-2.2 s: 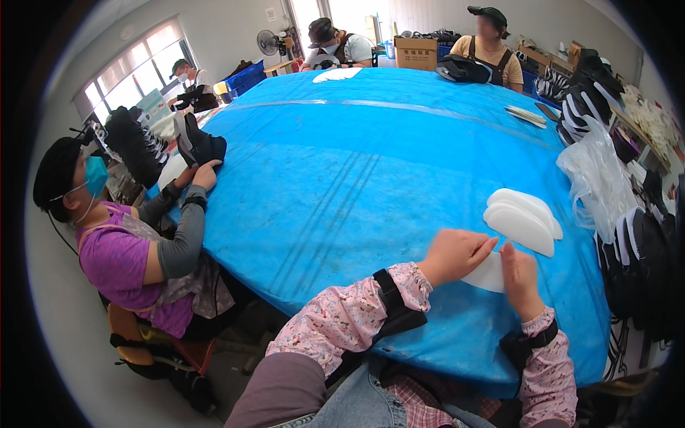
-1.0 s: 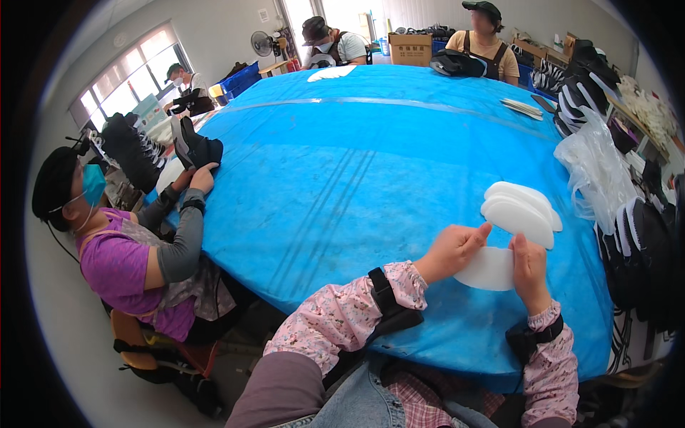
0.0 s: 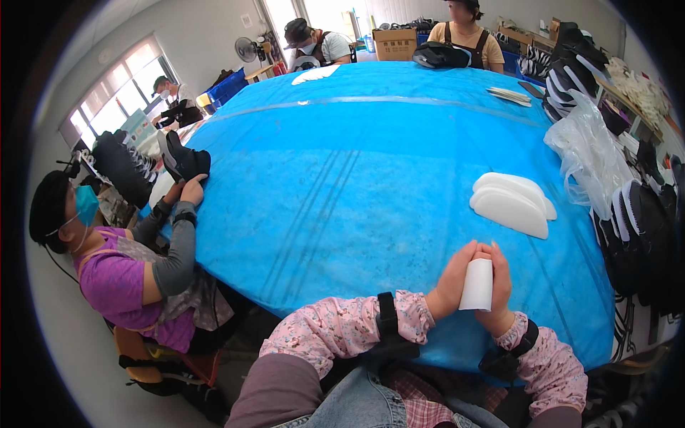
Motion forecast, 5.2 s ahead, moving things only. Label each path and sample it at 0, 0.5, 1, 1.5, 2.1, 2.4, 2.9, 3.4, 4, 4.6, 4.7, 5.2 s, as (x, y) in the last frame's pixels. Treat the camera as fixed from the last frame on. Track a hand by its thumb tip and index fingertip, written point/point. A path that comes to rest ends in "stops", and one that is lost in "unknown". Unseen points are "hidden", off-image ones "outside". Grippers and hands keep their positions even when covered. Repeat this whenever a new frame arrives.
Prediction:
left hand: (472, 241)/(496, 261) (475, 244)/(494, 257) (477, 235)/(493, 248) (481, 237)/(501, 251) (469, 225)/(478, 204) (482, 238)/(503, 223) (489, 245)/(507, 259) (468, 246)/(497, 256) (477, 235)/(501, 252) stops
right hand: (473, 268)/(488, 241) (483, 266)/(488, 241) (491, 248)/(477, 237) (495, 244)/(465, 257) (511, 231)/(484, 213) (508, 233)/(474, 217) (491, 233)/(453, 245) (486, 252)/(452, 260) (477, 244)/(445, 245) stops

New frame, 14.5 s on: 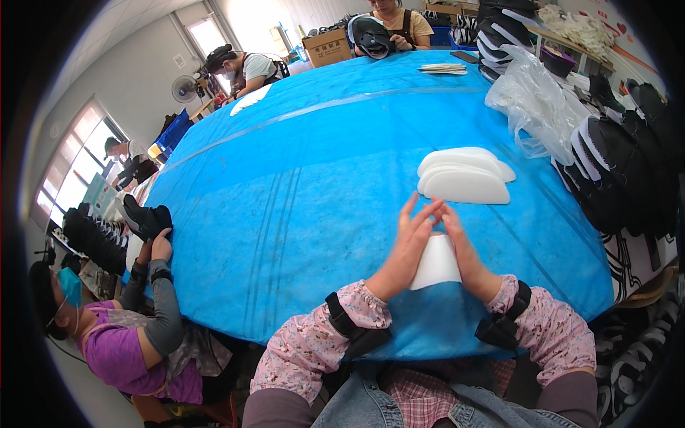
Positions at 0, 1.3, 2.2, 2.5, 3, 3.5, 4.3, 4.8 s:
left hand: (424, 217)/(436, 200) (426, 215)/(432, 224) (418, 210)/(430, 226) (413, 208)/(426, 212) (415, 207)/(428, 202) (416, 209)/(423, 196) (424, 214)/(428, 190) (427, 216)/(428, 191)
right hand: (449, 213)/(431, 198) (457, 200)/(436, 217) unknown

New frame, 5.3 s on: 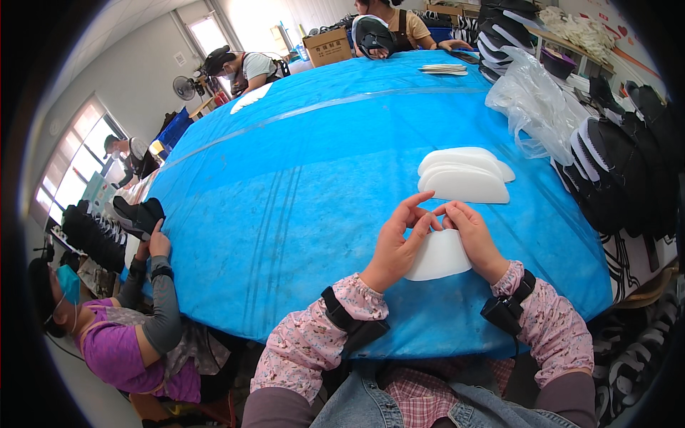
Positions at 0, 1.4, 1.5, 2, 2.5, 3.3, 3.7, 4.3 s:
white half-oval shoe stiffener sheet: (440, 255) (440, 257) (440, 257) (440, 265) (441, 264) (457, 221) (468, 198) (465, 209)
left hand: (429, 217)/(430, 191) (430, 218)/(439, 194) (430, 217)/(438, 194) (436, 224)/(448, 203) (437, 223)/(451, 204) (399, 197)/(402, 178) (391, 200)/(386, 183) (378, 223)/(373, 204)

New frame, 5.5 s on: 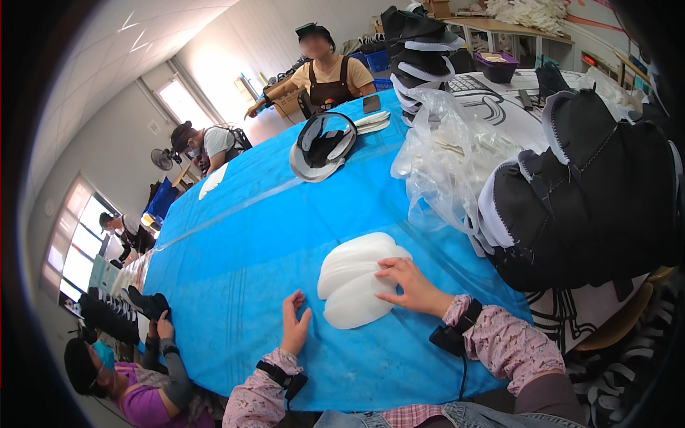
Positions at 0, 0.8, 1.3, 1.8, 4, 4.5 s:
right hand: (381, 294)/(377, 273) (384, 285)/(382, 269) (392, 280)/(392, 259) (378, 310)/(376, 300) stops

